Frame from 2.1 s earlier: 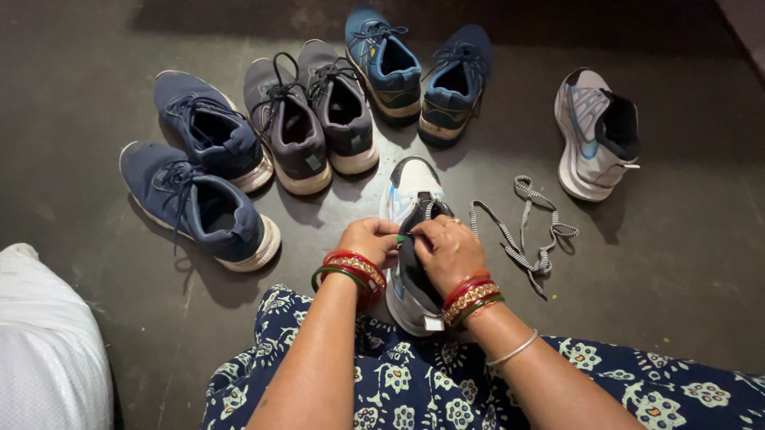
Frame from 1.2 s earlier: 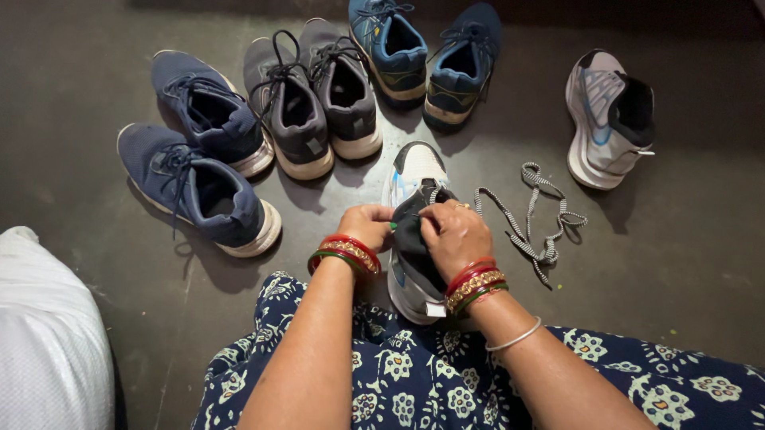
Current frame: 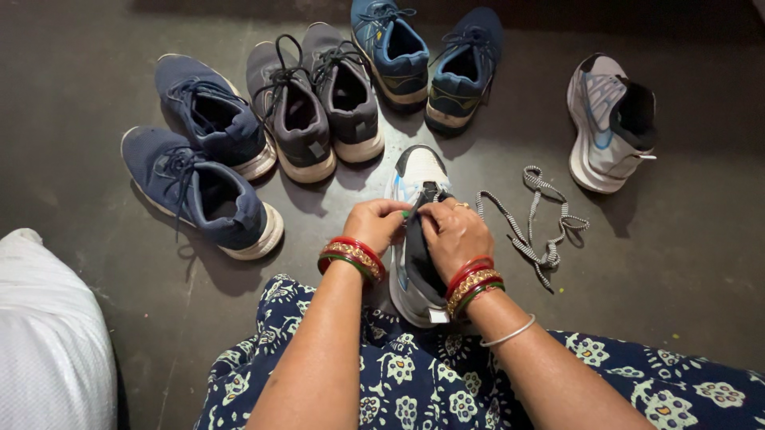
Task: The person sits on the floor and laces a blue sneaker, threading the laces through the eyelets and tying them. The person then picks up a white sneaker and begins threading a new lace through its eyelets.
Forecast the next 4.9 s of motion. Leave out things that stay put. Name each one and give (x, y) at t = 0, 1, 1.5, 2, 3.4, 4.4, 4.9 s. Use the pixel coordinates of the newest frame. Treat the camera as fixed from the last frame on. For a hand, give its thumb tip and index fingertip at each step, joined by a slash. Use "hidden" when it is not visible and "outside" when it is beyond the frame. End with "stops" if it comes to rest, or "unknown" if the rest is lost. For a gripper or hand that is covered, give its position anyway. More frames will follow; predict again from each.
white sneaker with blue logo: (417, 236) (416, 233) (410, 238) (414, 244) (427, 269) stops
black-and-white striped shoelace: (428, 201) (418, 200) (412, 210) (422, 215) (372, 232) (417, 245) (452, 214)
left hand: (401, 214)/(410, 210) (396, 203)/(394, 205) (381, 206)/(379, 203) (395, 211)/(394, 214) (275, 182)/(271, 160) (301, 168)/(289, 146) (359, 176)/(351, 157)
right hand: (422, 216)/(424, 213) (427, 216)/(425, 202) (434, 244)/(450, 224) (443, 253)/(444, 239) (458, 275)/(458, 260) (493, 177)/(487, 175) (515, 14)/outside

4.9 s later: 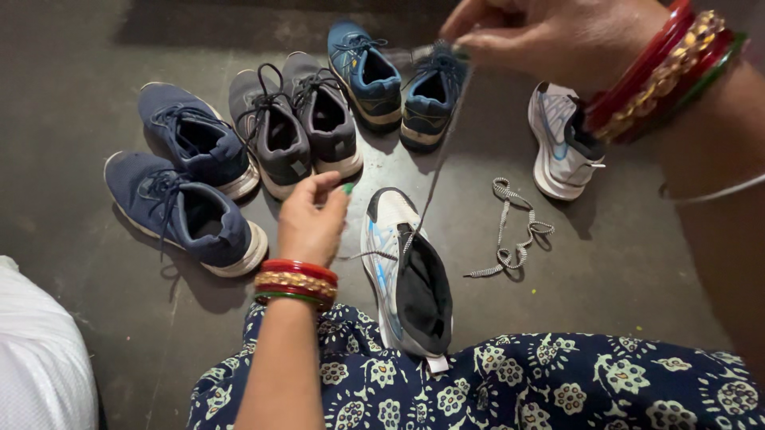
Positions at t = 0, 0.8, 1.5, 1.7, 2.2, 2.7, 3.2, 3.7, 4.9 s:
white sneaker with blue logo: (404, 275) (404, 275) (404, 275) (400, 267) (393, 272) (394, 265) (394, 268) (397, 271) (393, 204)
black-and-white striped shoelace: (421, 217) (361, 179) (375, 223) (379, 217) (386, 238) (388, 233) (393, 244) (398, 242) (375, 170)
left hand: (339, 189)/(331, 172) (301, 152)/(329, 140) (325, 167)/(329, 156) (343, 165)/(346, 155) (361, 182)/(361, 172) (363, 189)/(363, 179) (364, 187)/(363, 177) (365, 200)/(376, 199) (380, 212)/(372, 189)
right hand: (463, 48)/(458, 34) (379, 206)/(382, 201) (428, 204)/(431, 190) (424, 255)/(429, 234) (426, 301)/(420, 267) (432, 264)/(427, 255) (425, 263)/(421, 259) (427, 258)/(422, 257) (414, 193)/(412, 189)

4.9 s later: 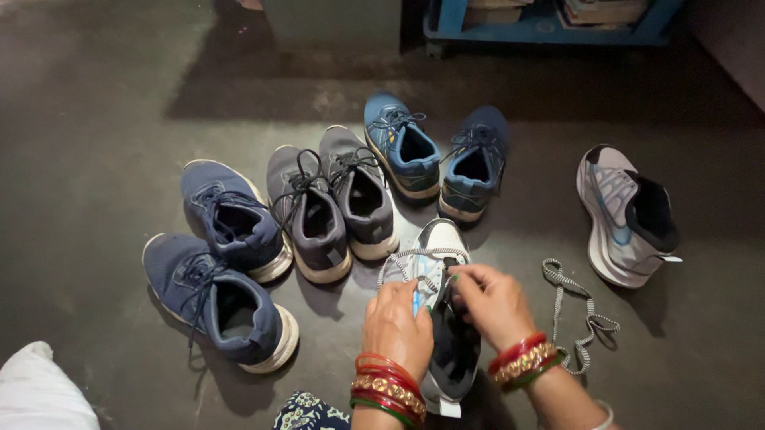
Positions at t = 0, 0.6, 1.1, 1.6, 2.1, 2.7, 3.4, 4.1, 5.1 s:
white sneaker with blue logo: (442, 311) (438, 296) (436, 294) (436, 293) (434, 293) (446, 289) (445, 303) (443, 328) (435, 345)
black-and-white striped shoelace: (416, 256) (412, 250) (411, 254) (418, 261) (416, 260) (431, 264) (425, 266) (435, 275) (453, 290)
left hand: (424, 310)/(415, 281) (434, 330)/(421, 314) (429, 318)/(418, 315) (423, 318)/(411, 283) (424, 315)/(417, 290) (420, 299)/(421, 265) (437, 295)/(442, 291) (449, 304)/(453, 304) (435, 285)/(439, 298)
right hand: (459, 280)/(456, 272) (443, 267)/(447, 258) (458, 266)/(442, 260) (460, 277)/(452, 278) (454, 278)/(444, 272) (436, 312)/(433, 295) (472, 309)/(464, 297) (458, 279)/(466, 268) (503, 269)/(523, 239)

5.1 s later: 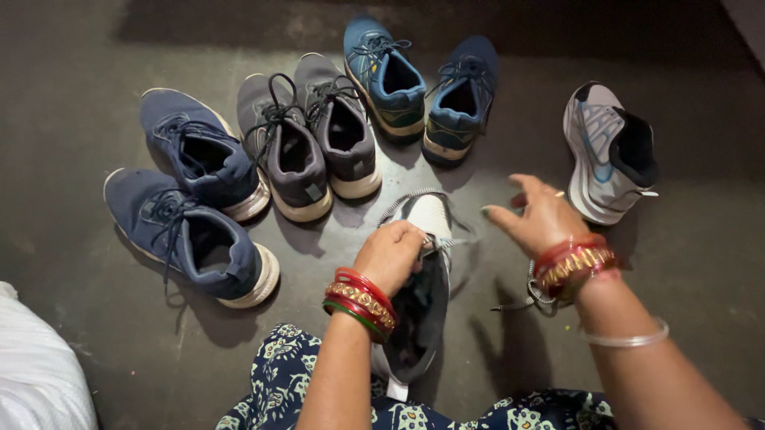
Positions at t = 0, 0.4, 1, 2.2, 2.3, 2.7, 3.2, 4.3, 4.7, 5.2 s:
white sneaker with blue logo: (418, 289) (405, 287) (395, 295) (403, 288) (406, 290) (396, 296) (407, 293) (395, 291) (396, 297) (403, 300)
black-and-white striped shoelace: (438, 236) (422, 224) (426, 246) (425, 248) (417, 243) (400, 220) (422, 274) (323, 233) (398, 256) (423, 240)
left hand: (419, 232)/(423, 246) (408, 216)/(422, 224) (426, 236)/(415, 264) (409, 224)/(409, 232) (394, 206)/(397, 221) (389, 189)/(411, 210) (404, 225)/(411, 231) (291, 159)/(308, 151) (387, 205)/(399, 210) (420, 234)/(422, 228)
right hand: (488, 217)/(509, 187) (425, 258)/(429, 247) (423, 266)/(427, 231) (421, 269)/(425, 252) (427, 268)/(424, 258) (416, 265)/(414, 238) (435, 246)/(428, 239) (427, 270)/(429, 256) (426, 265)/(425, 238) (440, 215)/(426, 205)

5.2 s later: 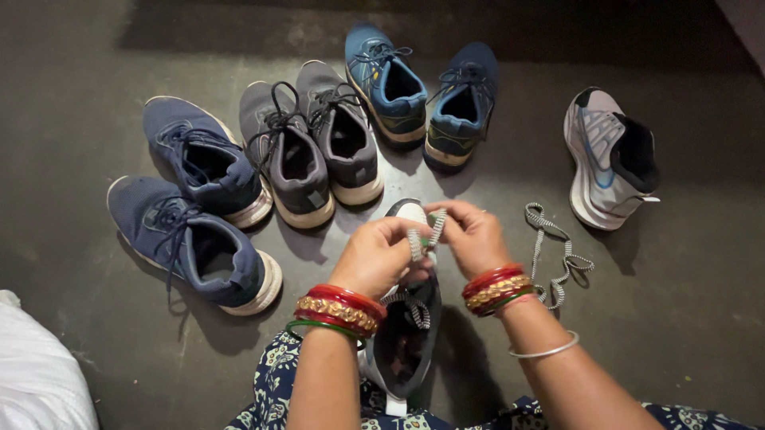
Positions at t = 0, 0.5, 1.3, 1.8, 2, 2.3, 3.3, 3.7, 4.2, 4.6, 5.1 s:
white sneaker with blue logo: (404, 303) (404, 303) (404, 303) (410, 293) (412, 292) (414, 291) (416, 290) (411, 287) stops
black-and-white striped shoelace: (423, 244) (402, 274) (402, 274) (423, 260) (426, 259) (426, 260) (423, 259) (420, 256) stops
left hand: (420, 238)/(422, 231) (406, 220)/(414, 223) (392, 224)/(397, 225) (412, 240)/(408, 245) (415, 242)/(411, 246) (416, 246)/(412, 248) (415, 246)/(411, 248) (413, 242)/(409, 245) (411, 247)/(413, 245) stops
right hand: (439, 218)/(426, 208) (411, 268)/(401, 251) (441, 256)/(426, 234) (434, 261)/(430, 250) (439, 260)/(429, 249) (439, 258)/(428, 249) (438, 260)/(427, 248) (433, 261)/(427, 246) (430, 279)/(426, 250) (427, 279)/(424, 252) (437, 254)/(429, 243)

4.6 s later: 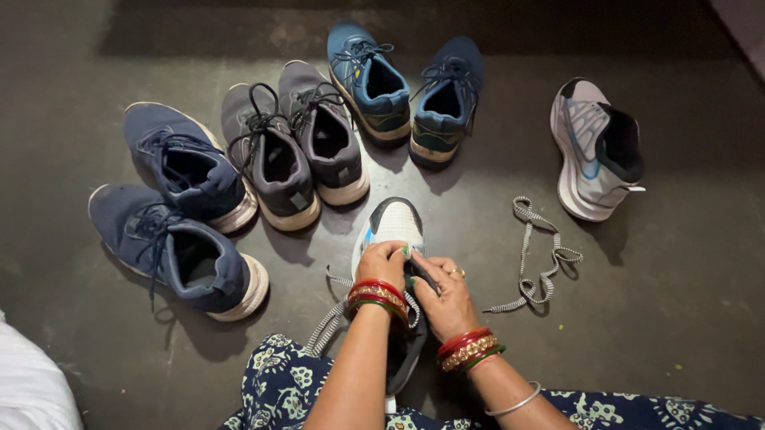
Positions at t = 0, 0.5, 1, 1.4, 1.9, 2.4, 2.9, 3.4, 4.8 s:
black-and-white striped shoelace: (409, 258) (410, 254) (412, 252) (418, 248) (439, 226) (472, 204) (416, 257) (436, 206) (397, 215)
left hand: (402, 251)/(402, 247) (404, 251)/(404, 247) (403, 249)/(400, 242) (394, 240)/(393, 228) (377, 227)/(379, 215) (383, 257)/(384, 244) (376, 282)/(372, 273) (375, 280)/(372, 272) (386, 241)/(368, 241)
right hand: (415, 283)/(413, 255) (426, 257)/(417, 246) (423, 252)/(416, 244) (429, 237)/(427, 235) (573, 74)/(577, 73) unknown

